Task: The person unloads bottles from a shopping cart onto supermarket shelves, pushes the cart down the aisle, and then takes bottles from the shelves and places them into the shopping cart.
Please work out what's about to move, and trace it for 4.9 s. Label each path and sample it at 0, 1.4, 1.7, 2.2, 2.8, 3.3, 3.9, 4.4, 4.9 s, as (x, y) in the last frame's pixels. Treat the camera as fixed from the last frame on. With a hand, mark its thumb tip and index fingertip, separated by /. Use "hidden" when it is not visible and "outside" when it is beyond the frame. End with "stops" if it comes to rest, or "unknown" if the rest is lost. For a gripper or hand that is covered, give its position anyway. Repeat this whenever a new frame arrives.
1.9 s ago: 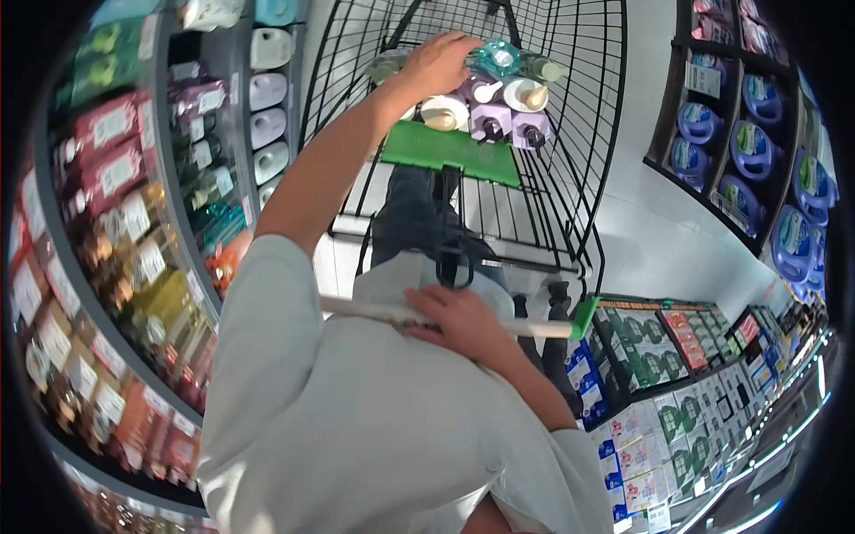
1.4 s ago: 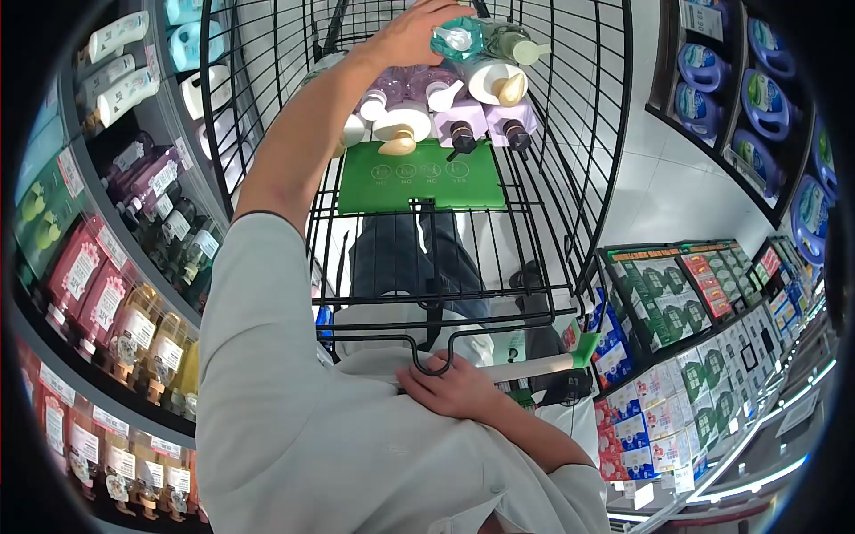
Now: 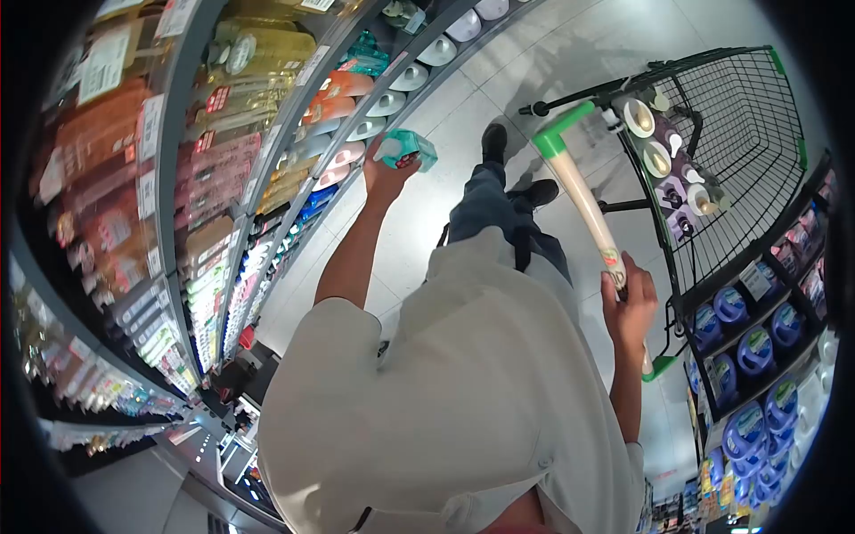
black wire shopping cart with green trim: (688, 180) (645, 161) (644, 169) (635, 171) (657, 186) (675, 189) (660, 184) (665, 190) (735, 184)
teal pump bottle: (406, 150) (382, 42) (385, 34) stops
clear pale green pump bottle: (711, 195) (711, 195) (711, 195) (711, 195) (711, 195) (711, 195) (723, 189) (727, 186) (794, 217)
left hand: (420, 161)/(396, 134) (413, 47)/(392, 38) (415, 18)/(386, 22) (426, 5)/(405, 4) (473, 64)/(471, 51) (723, 169)/(730, 159) (713, 195)/(729, 187) (720, 195)/(730, 184) (800, 161)/(794, 183)
right hand: (605, 275)/(625, 254) (603, 271)/(628, 256) (602, 278)/(628, 263) (600, 279)/(628, 262) (604, 281)/(621, 276) (612, 280)/(617, 255) (606, 288)/(616, 247) (612, 291)/(623, 253) (693, 333)/(695, 264)

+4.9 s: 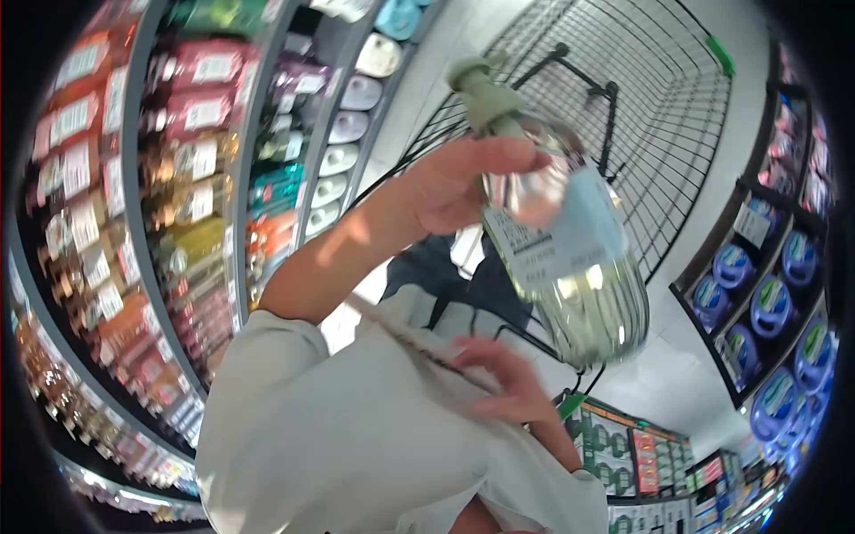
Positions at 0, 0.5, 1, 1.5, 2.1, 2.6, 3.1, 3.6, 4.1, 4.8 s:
black wire shopping cart with green trim: (574, 187) (480, 146) (480, 146) (439, 142) (424, 150) (414, 159) (399, 166) (393, 159) (390, 152) (411, 160)
clear pale green pump bottle: (561, 240) (286, 259) (235, 201) (289, 119) (291, 120) (293, 117) (293, 117) (293, 117) (288, 116) (289, 130)
left hand: (518, 144)/(554, 178) (263, 261)/(281, 209) (239, 203)/(218, 181) (297, 124)/(283, 112) (293, 131)/(275, 129) (294, 153)/(271, 152) (292, 161)/(268, 167) (288, 166)/(277, 168) (295, 116)/(269, 128) (291, 138)/(283, 141)
right hand: (466, 411)/(463, 341) (330, 350)/(398, 258) (289, 290)/(270, 249) (309, 269)/(292, 245) (308, 266)/(293, 244) (308, 265)/(296, 245) (305, 262)/(295, 243) (304, 258)/(294, 243) stops

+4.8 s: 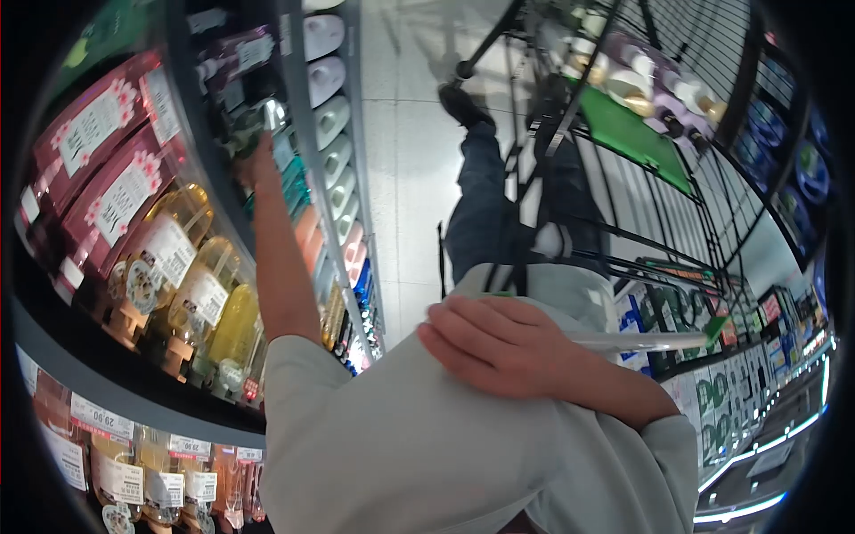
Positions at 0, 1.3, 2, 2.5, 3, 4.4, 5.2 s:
black wire shopping cart with green trim: (635, 133) (762, 183) (697, 128) (688, 116) (681, 105) (627, 504) (569, 98)
clear pale green pump bottle: (254, 124) (269, 114) (269, 114) (269, 114) (269, 114) hidden hidden
clear pale green pump bottle: hidden (696, 51) (574, 12) outside outside (258, 476) (226, 111)
left hand: (264, 132)/(255, 141) (682, 33)/(688, 8) (610, 90)/(567, 9) (608, 84)/(565, 6) (588, 91)/(567, 15) (310, 349)/(234, 350) (272, 86)/(238, 93)
right hand: (457, 345)/(432, 332) (767, 232)/(774, 227) (588, 38)/outside outside outside (435, 456)/(381, 460) (469, 349)/(453, 345)

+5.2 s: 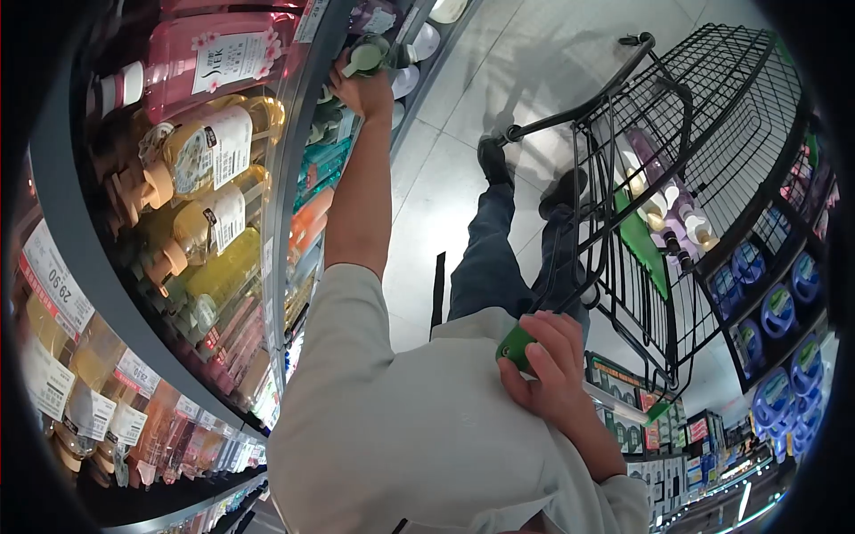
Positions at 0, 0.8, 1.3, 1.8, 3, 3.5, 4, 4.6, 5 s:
black wire shopping cart with green trim: (668, 207) (676, 204) (676, 200) (700, 232) (724, 256) (772, 247) (801, 243) (822, 202) (793, 138)
clear pale green pump bottle: (370, 57) (368, 43) (434, 44) (540, 63) (540, 63) hidden hidden hidden hidden
left hand: (383, 63)/(353, 49) (356, 42)/(336, 67) (377, 8)/(361, 14) outside/(347, 19) (565, 369)/(579, 345) (626, 313)/(599, 299) (682, 309)/(665, 255) (747, 233)/(724, 205) (749, 212)/(743, 188)
right hand: (503, 358)/(529, 341) (505, 356)/(531, 335) (510, 355)/(511, 338) (526, 355)/(524, 333) (699, 203)/(708, 173) (696, 377)/(685, 375) (730, 366)/(726, 360) (800, 276)/(812, 273) (750, 102)/(747, 78)

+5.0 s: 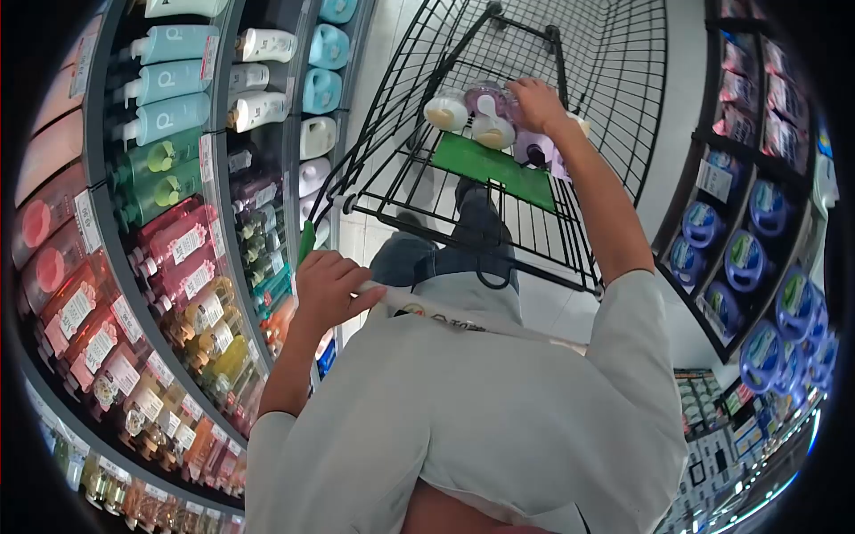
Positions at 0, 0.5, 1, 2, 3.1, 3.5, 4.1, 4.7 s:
black wire shopping cart with green trim: (508, 140) (481, 127) (488, 116) (261, 164) (355, 124) (372, 129) (395, 133) (502, 167)
clear purple bottle with white pump: (485, 103) (488, 87) (499, 55) (234, 223) (251, 157) stops
left hand: (382, 286)/(365, 277) (383, 280)/(360, 265) (384, 275)/(364, 255) (239, 236)/(200, 223) (248, 154)/(242, 165) (258, 183)/(251, 180) (275, 186)/(258, 188) (313, 266)/(309, 255)
right hand: (518, 109)/(509, 84) (487, 98)/(463, 67) (496, 49)/(511, 39) (278, 288)/(241, 239) (317, 277)/(298, 261) (321, 276)/(301, 261) (314, 276)/(297, 258) (578, 115)/(571, 97)

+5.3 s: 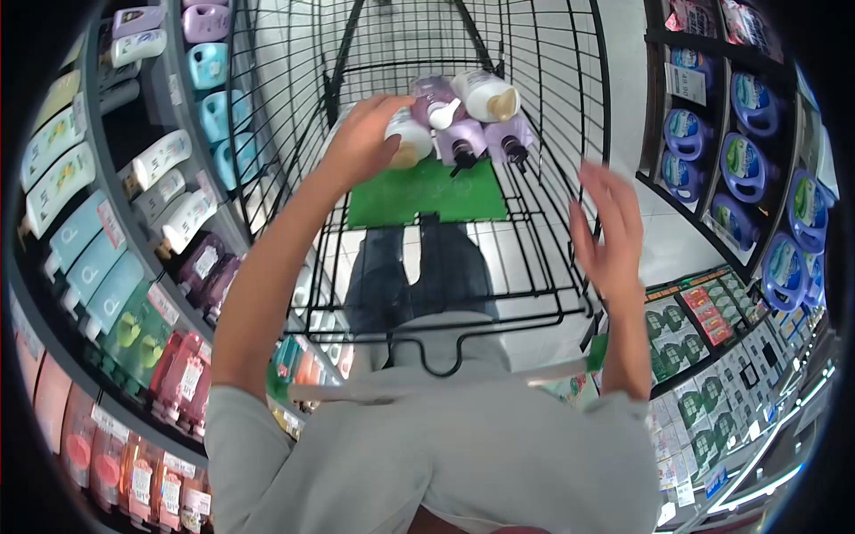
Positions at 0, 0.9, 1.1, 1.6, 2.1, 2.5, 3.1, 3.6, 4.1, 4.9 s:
black wire shopping cart with green trim: (427, 180) (427, 180) (427, 180) (427, 180) (427, 180) (427, 180) (427, 180) (427, 180) (427, 180) (420, 71)
clear purple bottle with white pump: (436, 101) (438, 108) (383, 382) (140, 344) (230, 366) (219, 296) (217, 261) stops
left hand: (394, 138)/(409, 103) (458, 147)/(441, 56) unknown
right hand: (580, 205)/(581, 174) (498, 265)/(564, 145) (396, 509)/(284, 319) (101, 442)/(76, 374) (220, 375)/(190, 375) (210, 327)/(179, 326) (274, 338)/(241, 329) (280, 332)/(252, 320) (398, 340)/(382, 322) (600, 325)/(625, 321)

